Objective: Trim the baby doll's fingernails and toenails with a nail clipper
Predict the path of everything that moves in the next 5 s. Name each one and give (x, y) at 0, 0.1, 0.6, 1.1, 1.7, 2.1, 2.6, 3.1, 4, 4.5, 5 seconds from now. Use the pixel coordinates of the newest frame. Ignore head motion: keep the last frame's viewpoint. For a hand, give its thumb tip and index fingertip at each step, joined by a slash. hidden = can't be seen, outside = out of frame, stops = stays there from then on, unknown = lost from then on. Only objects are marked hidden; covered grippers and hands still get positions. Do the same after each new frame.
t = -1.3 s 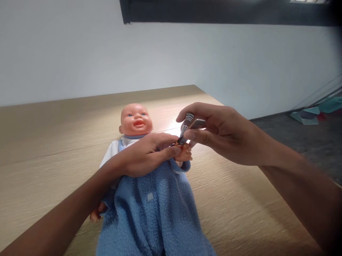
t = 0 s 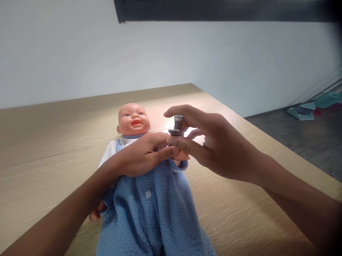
metal nail clipper: (177, 127) (176, 128) (185, 118) (196, 113) (195, 125) (195, 123) (191, 125) (192, 120) (206, 112) (209, 141) (203, 146)
left hand: (182, 148)/(184, 158) (179, 149)/(181, 160) (180, 144)/(183, 155) (184, 142)/(188, 146) (186, 136)/(183, 154) (186, 140)/(188, 154) (186, 139)/(183, 155) (186, 140)/(186, 155) (189, 140)/(183, 158) (188, 141)/(183, 158) (186, 140)/(184, 155)
right hand: (166, 135)/(167, 126) (164, 139)/(164, 127) (173, 126)/(175, 117) (182, 121)/(192, 117) (180, 132)/(193, 129) (185, 130)/(193, 130) (178, 132)/(189, 131) (180, 126)/(188, 125) (195, 121)/(200, 103) (204, 139)/(205, 131) (196, 149)/(204, 133)

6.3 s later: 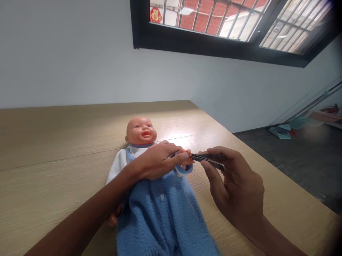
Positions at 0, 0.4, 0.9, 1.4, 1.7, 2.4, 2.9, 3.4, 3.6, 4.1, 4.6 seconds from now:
metal nail clipper: (207, 159) (206, 157) (208, 154) (206, 149) (203, 146) (215, 164) (205, 172) (201, 177) (198, 175) (201, 176) (198, 176)
left hand: (191, 152)/(188, 165) (192, 151)/(187, 167) (191, 152)/(184, 165) (191, 152)/(183, 165) (193, 154)/(184, 166) (193, 158)/(186, 170) (193, 157)/(188, 169) (194, 160)/(189, 169) (192, 162)/(188, 166) stops
right hand: (203, 160)/(208, 152) (200, 157)/(207, 148) (201, 153)/(205, 146) (196, 149)/(202, 142) (194, 147)/(199, 144) (208, 164)/(216, 152) (198, 171)/(209, 160) (195, 174)/(201, 167) (194, 174)/(200, 167) (197, 172)/(201, 171) (193, 171)/(201, 172)

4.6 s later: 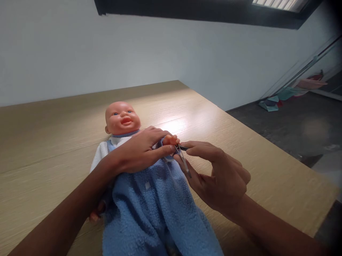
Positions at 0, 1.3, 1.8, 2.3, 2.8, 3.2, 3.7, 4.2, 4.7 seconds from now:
metal nail clipper: (183, 157) (202, 145) (204, 149) (200, 154) (201, 151) (201, 147) (202, 142) (198, 136) (193, 134)
baby doll in blue overalls: (145, 184) (146, 186) (146, 184) (144, 184) (145, 185) (145, 184) (146, 186) (146, 201) (147, 193)
left hand: (180, 144)/(176, 147) (182, 148)/(174, 150) (184, 148)/(179, 150) (182, 149)/(174, 150) (182, 148)/(172, 151) (183, 148)/(177, 151) (183, 149)/(177, 149) (144, 141)/(152, 127) (109, 208)/(122, 177)
right hand: (179, 153)/(185, 152) (189, 145)/(201, 141) (193, 150)/(202, 141) (190, 156)/(200, 146) (189, 152)/(198, 144) (188, 147)/(196, 144) (187, 141)/(193, 140) (194, 131)/(192, 136) (187, 136)/(183, 126)

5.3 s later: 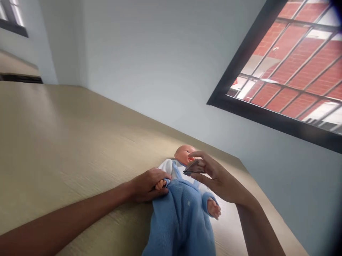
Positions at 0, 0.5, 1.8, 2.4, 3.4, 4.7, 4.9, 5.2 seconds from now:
metal nail clipper: (193, 169) (185, 161) (181, 173) (182, 173) (181, 173) (175, 182) (182, 183) (182, 180)
baby doll in blue overalls: (183, 206) (182, 199) (176, 197) (177, 199) (175, 196) stops
left hand: (169, 192)/(172, 181) (180, 170)/(176, 173) (176, 176)/(170, 177) (173, 175)/(174, 173) (173, 175)/(172, 172) (172, 177)/(171, 174) stops
right hand: (191, 172)/(188, 157) (184, 162)/(182, 156) (179, 180)/(177, 167) (180, 181)/(176, 165) (177, 178)/(175, 168) (174, 180)/(172, 173) (180, 186)/(176, 174) (181, 182)/(177, 173)

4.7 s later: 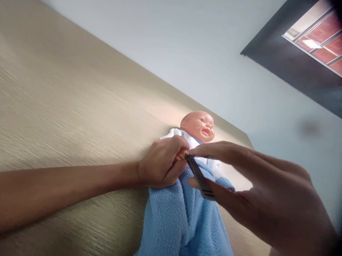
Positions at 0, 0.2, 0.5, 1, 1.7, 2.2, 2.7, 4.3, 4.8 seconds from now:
metal nail clipper: (199, 176) (213, 178) (210, 171) (210, 167) (205, 175) (193, 182) (211, 185) hidden (191, 187)
right hand: (197, 171)/(194, 157) (203, 179)/(203, 161) (206, 171)/(204, 158) (207, 169)/(204, 161) (206, 171)/(205, 173) (189, 188)/(183, 176) (206, 180)/(211, 166) unknown

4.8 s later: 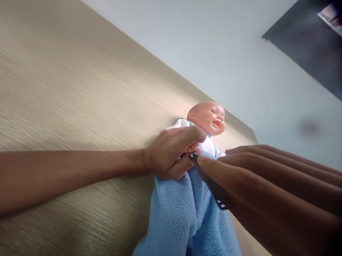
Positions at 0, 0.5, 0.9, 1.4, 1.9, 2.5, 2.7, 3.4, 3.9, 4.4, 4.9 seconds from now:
metal nail clipper: (211, 183) (224, 181) (236, 178) (228, 159) (225, 148) (223, 157) (223, 159) (212, 167) (243, 147) (221, 152) (222, 152)
left hand: (198, 150)/(199, 149) (196, 150)/(202, 148) (203, 148)/(194, 142) (211, 144)/(195, 138) (211, 142)/(199, 138) (207, 142)/(194, 139) (204, 142)/(194, 139) (211, 143)/(193, 139) (209, 141)/(195, 140) (203, 144)/(193, 143) (199, 148)/(191, 145)
right hand: (218, 203)/(195, 175) (224, 172)/(214, 171) (226, 166)/(232, 160) (219, 157)/(222, 148) (213, 152)/(222, 136) (215, 155)/(216, 145) (217, 155)/(216, 153) (219, 160)/(211, 167) (223, 150)/(241, 136) (212, 152)/(222, 144) (211, 151)/(219, 149)

